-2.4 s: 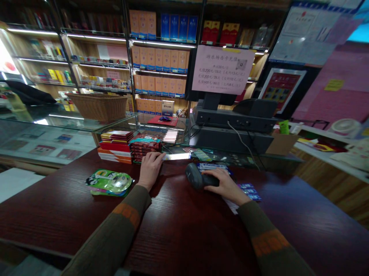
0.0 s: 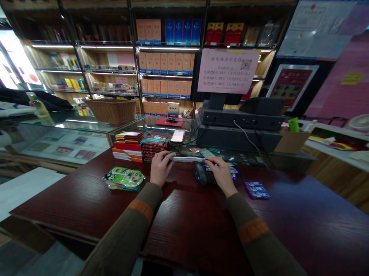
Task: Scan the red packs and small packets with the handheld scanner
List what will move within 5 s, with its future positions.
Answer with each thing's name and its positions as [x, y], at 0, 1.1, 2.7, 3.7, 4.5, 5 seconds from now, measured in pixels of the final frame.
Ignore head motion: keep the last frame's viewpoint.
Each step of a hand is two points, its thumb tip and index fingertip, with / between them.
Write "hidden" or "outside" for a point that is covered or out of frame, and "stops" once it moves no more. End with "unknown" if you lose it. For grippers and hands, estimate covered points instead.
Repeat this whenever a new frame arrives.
long blue and white candy pack: [187, 159] [153, 160] [134, 167] [139, 166] stops
left hand: [173, 161]/[174, 153] [135, 156]/[139, 153] unknown
right hand: [206, 160]/[204, 161] [172, 167]/[167, 161] [150, 174]/[148, 168] [168, 174]/[164, 168] [202, 167]/[196, 162] [236, 172]/[229, 166]

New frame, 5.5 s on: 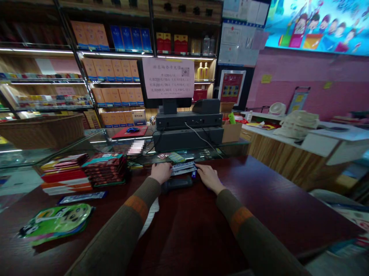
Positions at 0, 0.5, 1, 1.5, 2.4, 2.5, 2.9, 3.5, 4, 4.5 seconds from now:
long blue and white candy pack: [183, 166] [182, 165] [183, 165] [181, 160] [154, 166] [153, 166] [151, 167] [151, 168] [152, 169] [153, 170]
left hand: [170, 170]/[172, 169] [171, 170]/[171, 170] [170, 169]/[172, 168] [167, 166]/[167, 159] [139, 173]/[141, 166] [137, 174]/[139, 167] [135, 175]/[136, 167] [135, 174]/[136, 168] [137, 177]/[138, 167] [138, 178]/[140, 169]
right hand: [199, 169]/[195, 165] [196, 167]/[193, 166] [196, 164]/[193, 163] [195, 160]/[195, 159] [171, 167]/[170, 162] [170, 166]/[167, 162] [168, 165]/[166, 163] [169, 165]/[168, 165] [167, 165]/[169, 161] [166, 166]/[167, 162]

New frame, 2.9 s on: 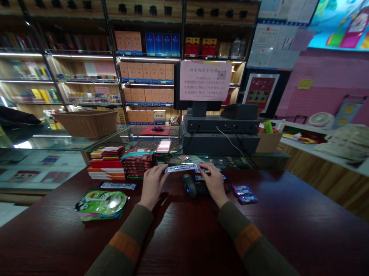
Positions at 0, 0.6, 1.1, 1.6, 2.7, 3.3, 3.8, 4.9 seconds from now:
long blue and white candy pack: [182, 168] [183, 168] [183, 169] [184, 171] [173, 168] [171, 167] stops
left hand: [167, 173]/[168, 166] [168, 172]/[167, 166] [168, 175]/[170, 166] [168, 177]/[171, 168] [158, 175]/[160, 167] [157, 174]/[158, 167] stops
right hand: [201, 168]/[197, 166] [201, 168]/[199, 168] [199, 168]/[199, 164] [198, 168]/[198, 165] [198, 198]/[196, 180] [199, 194]/[196, 183] [197, 193]/[194, 180] [197, 195]/[194, 181]

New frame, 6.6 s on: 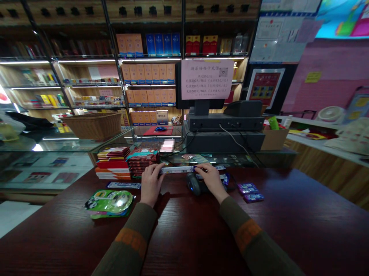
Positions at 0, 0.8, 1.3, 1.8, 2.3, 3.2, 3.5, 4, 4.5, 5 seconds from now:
long blue and white candy pack: [178, 169] [177, 166] [176, 167] [156, 174] [132, 180] [120, 184] [120, 185] [118, 186] [120, 187] [124, 187]
left hand: [163, 173]/[164, 164] [162, 171]/[164, 165] [158, 168]/[158, 166] [140, 171]/[138, 167] [116, 178]/[118, 173] [105, 182]/[114, 177] [107, 183]/[115, 177] [103, 186]/[113, 178] [104, 186]/[112, 179] [106, 182]/[108, 179]
right hand: [196, 168]/[194, 168] [197, 166]/[195, 165] [195, 167]/[191, 163] [177, 175]/[173, 169] [153, 181]/[148, 181] [143, 189]/[139, 182] [144, 191]/[137, 187] stops

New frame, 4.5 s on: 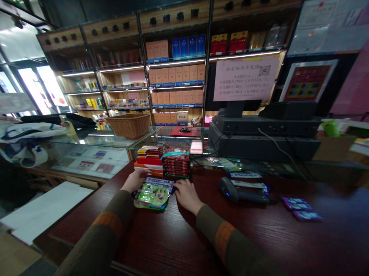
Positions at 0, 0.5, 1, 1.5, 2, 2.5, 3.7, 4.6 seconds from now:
left hand: [142, 179]/[148, 174] [144, 177]/[145, 174] [149, 175]/[149, 174] [151, 174]/[151, 173] [168, 173]/[168, 173] [190, 172]/[190, 172] [229, 170]/[228, 172] [230, 176]/[233, 176]
right hand: [177, 191]/[172, 186] [178, 191]/[172, 187] [182, 191]/[175, 186] [186, 192]/[178, 186] [201, 188]/[192, 182] [225, 180]/[215, 173] [267, 177]/[259, 171] [264, 177]/[255, 173]

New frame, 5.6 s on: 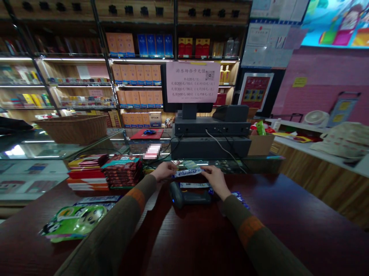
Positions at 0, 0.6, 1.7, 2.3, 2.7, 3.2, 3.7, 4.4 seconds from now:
black handheld barcode scanner: [189, 197] [189, 197] [189, 197] [189, 197] [189, 197] [189, 197] [183, 196] [181, 194]
long blue and white candy pack: [188, 172] [176, 171] [172, 178] [171, 178] [173, 178] [172, 177] [166, 173] [163, 174]
left hand: [176, 174]/[176, 170] [164, 181]/[168, 164] [154, 184]/[155, 180] [153, 181]/[154, 176] [158, 184]/[159, 173] [156, 184]/[158, 174] [151, 183]/[153, 173] [149, 183]/[151, 173]
right hand: [203, 172]/[200, 168] [193, 168]/[191, 165] [192, 177]/[190, 175] [191, 176]/[190, 175] [189, 175]/[190, 173] [192, 175]/[191, 169] [187, 203]/[186, 183] [187, 203]/[183, 188]

